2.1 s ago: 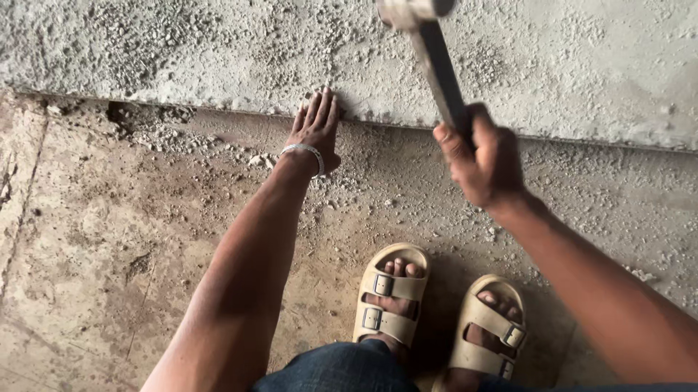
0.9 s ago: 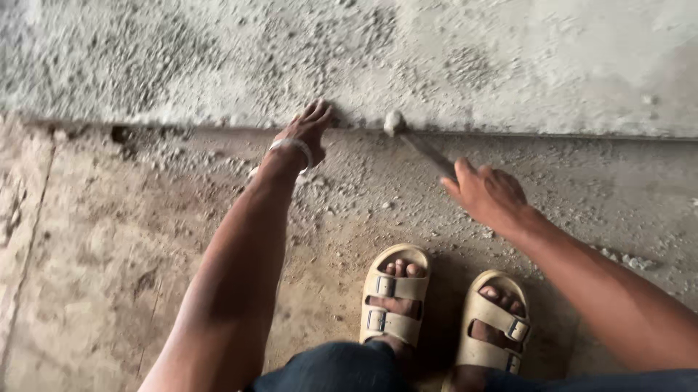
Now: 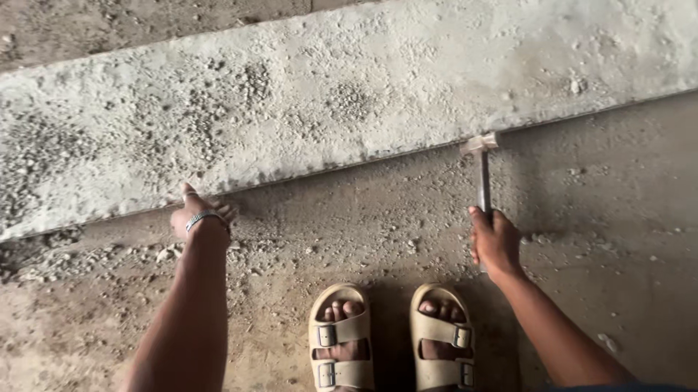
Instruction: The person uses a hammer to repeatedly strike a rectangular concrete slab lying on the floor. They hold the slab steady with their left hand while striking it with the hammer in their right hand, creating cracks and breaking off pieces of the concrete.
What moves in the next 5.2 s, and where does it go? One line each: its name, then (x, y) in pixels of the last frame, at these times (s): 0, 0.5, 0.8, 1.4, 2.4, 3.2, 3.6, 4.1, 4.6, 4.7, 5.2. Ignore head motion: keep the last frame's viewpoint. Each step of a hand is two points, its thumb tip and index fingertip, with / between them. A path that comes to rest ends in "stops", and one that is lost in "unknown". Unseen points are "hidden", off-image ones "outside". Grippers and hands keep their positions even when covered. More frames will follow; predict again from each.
left hand: (182, 183)/(201, 204) (160, 191)/(180, 204) (176, 194)/(192, 197) (226, 155)/(239, 164) (272, 165)/(282, 171) (283, 189)/(275, 146) (284, 186)/(285, 147) (282, 186)/(284, 146) (296, 194)/(266, 149) (296, 196)/(268, 151) (281, 198)/(245, 150)
right hand: (472, 210)/(475, 227) (481, 209)/(483, 226) (488, 201)/(489, 218) (507, 128)/(510, 140) (421, 162)/(429, 176) (399, 174)/(409, 182) (413, 113)/(408, 127) (396, 158)/(411, 172) (376, 192)/(392, 192) (372, 191)/(389, 195) (356, 183)/(371, 178)

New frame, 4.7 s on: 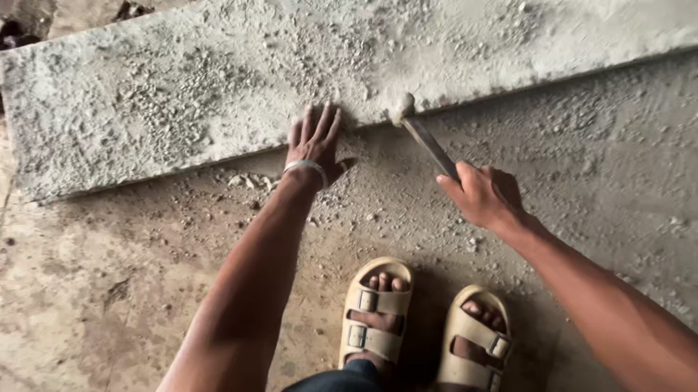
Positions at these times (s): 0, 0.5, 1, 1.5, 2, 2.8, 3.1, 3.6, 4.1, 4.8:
left hand: (357, 163)/(341, 108) (342, 161)/(318, 103) (327, 162)/(317, 105) (311, 162)/(312, 104) (301, 158)/(308, 103) (281, 162)/(290, 110) (266, 165)/(276, 110) (261, 161)/(270, 113) (254, 164)/(257, 116) (253, 171)/(253, 120)
right hand: (440, 178)/(458, 187) (425, 164)/(443, 163) (441, 146)/(454, 158) (434, 189)/(451, 191) (425, 159)/(448, 159) (398, 163)/(415, 162) (413, 179)/(427, 182) (384, 160)/(396, 153) (390, 152)/(407, 160) (390, 153)/(405, 159)

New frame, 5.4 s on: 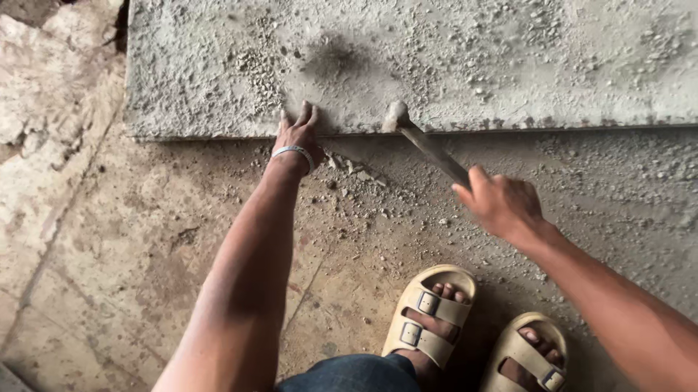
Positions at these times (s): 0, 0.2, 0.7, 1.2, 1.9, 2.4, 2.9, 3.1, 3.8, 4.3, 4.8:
left hand: (313, 149)/(317, 101) (315, 150)/(322, 102) (310, 148)/(327, 105) (375, 152)/(381, 101) (385, 142)/(386, 102) (399, 151)/(406, 106) (406, 155)/(400, 108) (406, 157)/(403, 109) (437, 162)/(452, 109) (441, 157)/(450, 108) (440, 154)/(452, 112)
right hand: (457, 184)/(475, 189) (466, 166)/(476, 178) (481, 208)/(495, 209) (521, 162)/(526, 170) (525, 175)/(532, 183) (519, 240)/(528, 239) (555, 158)/(560, 183) (532, 218)/(543, 227) (564, 193)/(570, 210) (642, 162)/(645, 183) (586, 237)/(594, 249)

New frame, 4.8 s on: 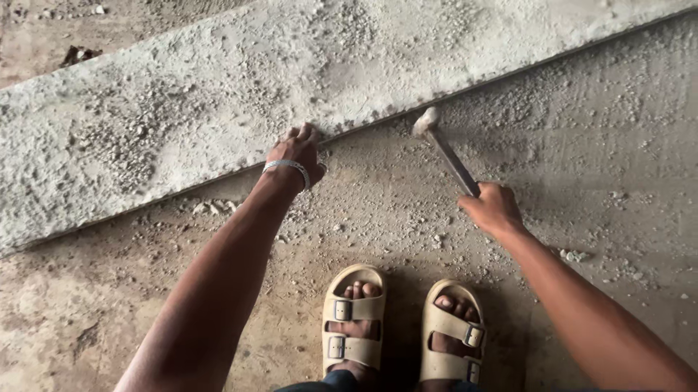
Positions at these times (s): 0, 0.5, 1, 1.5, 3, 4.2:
left hand: (319, 167)/(315, 125) (321, 163)/(305, 133) (318, 155)/(308, 143) (353, 164)/(354, 118) (354, 159)/(344, 129) (343, 154)/(338, 141)
right hand: (463, 198)/(473, 206) (489, 98)/(490, 117) (481, 173)/(491, 177) (475, 166)/(487, 177) (491, 144)/(500, 156) (528, 151)/(542, 162)

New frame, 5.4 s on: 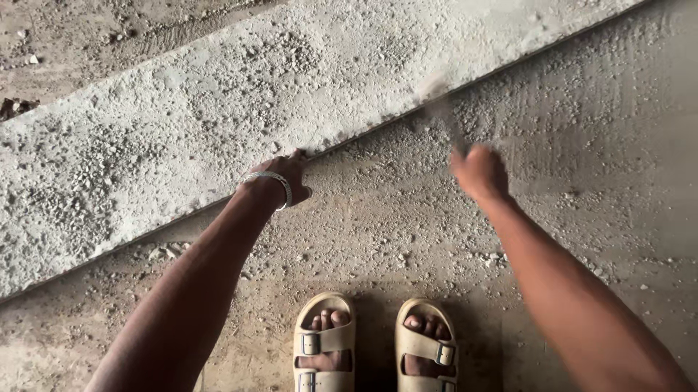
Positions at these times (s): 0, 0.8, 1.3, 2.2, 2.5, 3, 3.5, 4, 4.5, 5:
left hand: (309, 188)/(298, 157) (314, 194)/(299, 145) (304, 190)/(287, 141) (270, 194)/(221, 161) (272, 204)/(227, 162) (276, 210)/(237, 162) (280, 212)/(244, 164) (267, 206)/(246, 168) (262, 202)/(249, 167) (260, 202)/(244, 163)
right hand: (456, 145)/(463, 161) (421, 166)/(428, 170) (406, 145)/(417, 163) (369, 137)/(380, 157) (367, 204)/(382, 210) (364, 143)/(377, 162) (365, 156)/(384, 167) (373, 210)/(384, 212) (368, 134)/(376, 154) (366, 178)/(386, 185)

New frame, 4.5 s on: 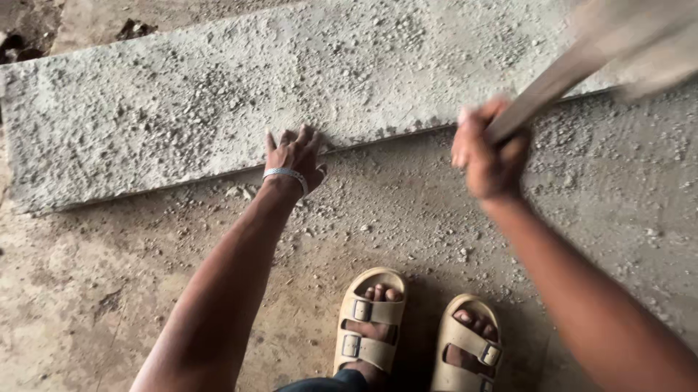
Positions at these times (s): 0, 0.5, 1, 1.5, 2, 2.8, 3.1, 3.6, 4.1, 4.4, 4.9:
left hand: (328, 169)/(322, 132) (325, 169)/(318, 127) (307, 166)/(319, 123) (282, 160)/(288, 114) (253, 180)/(233, 135) (246, 181)/(223, 152) (229, 187)/(215, 153) (230, 189)/(215, 157) (214, 184)/(210, 152) (218, 195)/(211, 159) (219, 194)/(205, 157)
right hand: (467, 122)/(468, 145) (445, 168)/(463, 180) (426, 189)/(443, 203) (437, 126)/(435, 129) (395, 194)/(417, 203) (383, 195)/(403, 202) (291, 149)/(314, 154) (327, 172)/(349, 168) (298, 126)/(317, 120) (270, 129)/(285, 127) (324, 171)/(340, 171)

